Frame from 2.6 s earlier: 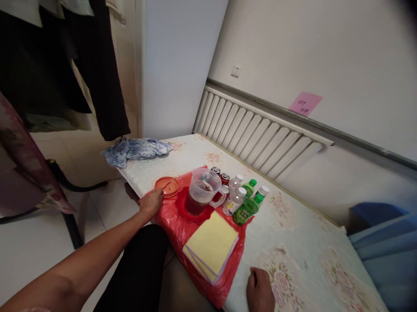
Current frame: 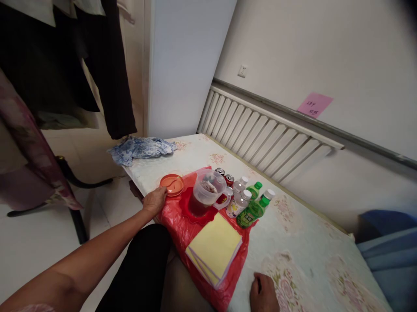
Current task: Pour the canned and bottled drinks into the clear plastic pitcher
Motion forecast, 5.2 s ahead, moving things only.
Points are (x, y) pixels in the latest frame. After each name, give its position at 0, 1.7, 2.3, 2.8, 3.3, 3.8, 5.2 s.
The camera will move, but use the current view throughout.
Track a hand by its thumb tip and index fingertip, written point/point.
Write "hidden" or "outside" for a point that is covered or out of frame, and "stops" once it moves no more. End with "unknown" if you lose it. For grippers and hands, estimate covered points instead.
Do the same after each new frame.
left hand: (167, 193)/(166, 195) (153, 193)/(150, 189) (225, 244)/(225, 243) (243, 247)/(244, 246) (236, 242)/(238, 242) (231, 238)/(235, 238) (231, 238)/(232, 240)
right hand: (257, 280)/(255, 276) (259, 279)/(254, 275) (260, 278)/(254, 275) (262, 278)/(255, 273) (261, 276)/(255, 272) (262, 274)/(259, 273) (245, 256)/(239, 253)

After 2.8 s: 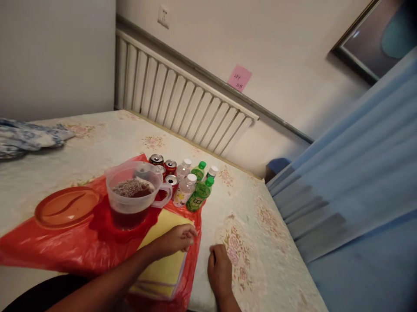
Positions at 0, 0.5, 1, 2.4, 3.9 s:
left hand: (194, 243)/(195, 239) (185, 242)/(189, 238) (180, 241)/(185, 236) (180, 239)/(182, 239) (193, 234)/(187, 245)
right hand: (216, 255)/(210, 254) (215, 254)/(209, 253) (216, 251)/(213, 251) (198, 250)/(191, 249) (229, 264)/(226, 282)

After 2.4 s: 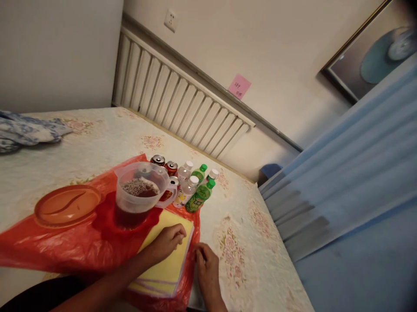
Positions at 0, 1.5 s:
left hand: (182, 239)/(183, 239) (195, 234)/(189, 245)
right hand: (199, 249)/(192, 248) (228, 262)/(225, 279)

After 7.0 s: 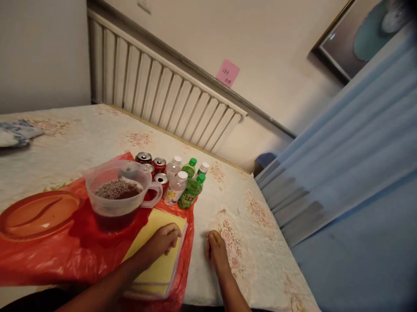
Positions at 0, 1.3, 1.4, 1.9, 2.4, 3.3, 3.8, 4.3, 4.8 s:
clear plastic pitcher: (117, 196) (117, 196) (117, 196) (117, 196) (117, 196) (117, 196) (112, 197) (149, 173) (222, 199)
green tea bottle: (191, 192) (180, 218) (177, 220) (175, 227) (175, 240) (170, 250) (169, 252) (175, 245) (175, 233)
green bottle cap: (201, 177) (195, 200) (188, 206) (196, 194) (165, 218) (153, 231) (153, 231) (153, 231) hidden
left hand: (179, 234)/(178, 238) (176, 235)/(171, 206) (176, 235)/(173, 209) (170, 246)/(171, 218) (164, 263)/(171, 230) (158, 280)/(169, 235) (153, 286)/(166, 243) (158, 281)/(171, 235) (162, 257)/(175, 225)

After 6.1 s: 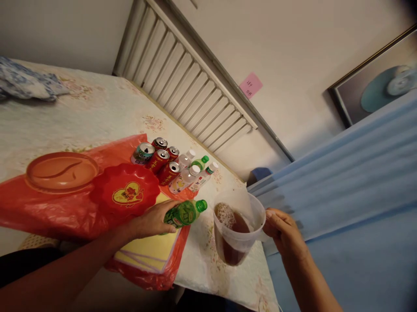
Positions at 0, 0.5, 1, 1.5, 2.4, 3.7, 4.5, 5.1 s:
right hand: (266, 210)/(273, 229) (264, 208)/(272, 226) (262, 208)/(270, 225) (260, 209)/(269, 225) stops

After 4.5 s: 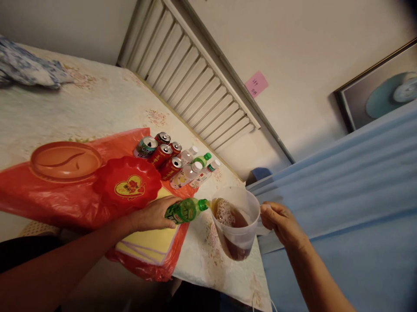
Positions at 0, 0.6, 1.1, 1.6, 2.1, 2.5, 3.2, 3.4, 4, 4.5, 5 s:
clear plastic pitcher: (236, 221) (236, 221) (236, 222) (236, 222) (236, 222) (231, 225) (205, 174) (178, 161) (146, 163) stops
green tea bottle: (184, 211) (184, 210) (184, 211) (185, 211) (185, 211) (184, 211) (181, 229) (180, 233) (176, 237) (177, 233) (179, 218)
green bottle cap: hidden hidden hidden hidden hidden hidden (162, 205) (162, 205) (162, 205) (164, 204) (203, 197)
left hand: (173, 224)/(185, 202) (172, 225)/(184, 203) (172, 224)/(185, 202) (173, 223)/(185, 203) (173, 224)/(184, 203) (172, 224)/(183, 203) (167, 253)/(182, 220) (162, 261)/(179, 226) (156, 267)/(176, 229) (162, 258)/(179, 225) (168, 235)/(181, 215)
right hand: (260, 205)/(270, 220) (260, 205)/(270, 220) (260, 206)/(269, 221) (260, 206)/(270, 221) (260, 206)/(270, 220) (258, 210)/(266, 226) (239, 171)/(243, 186) (214, 157)/(219, 171) (172, 162)/(176, 173) (161, 206)/(164, 200) (200, 201)/(201, 195)

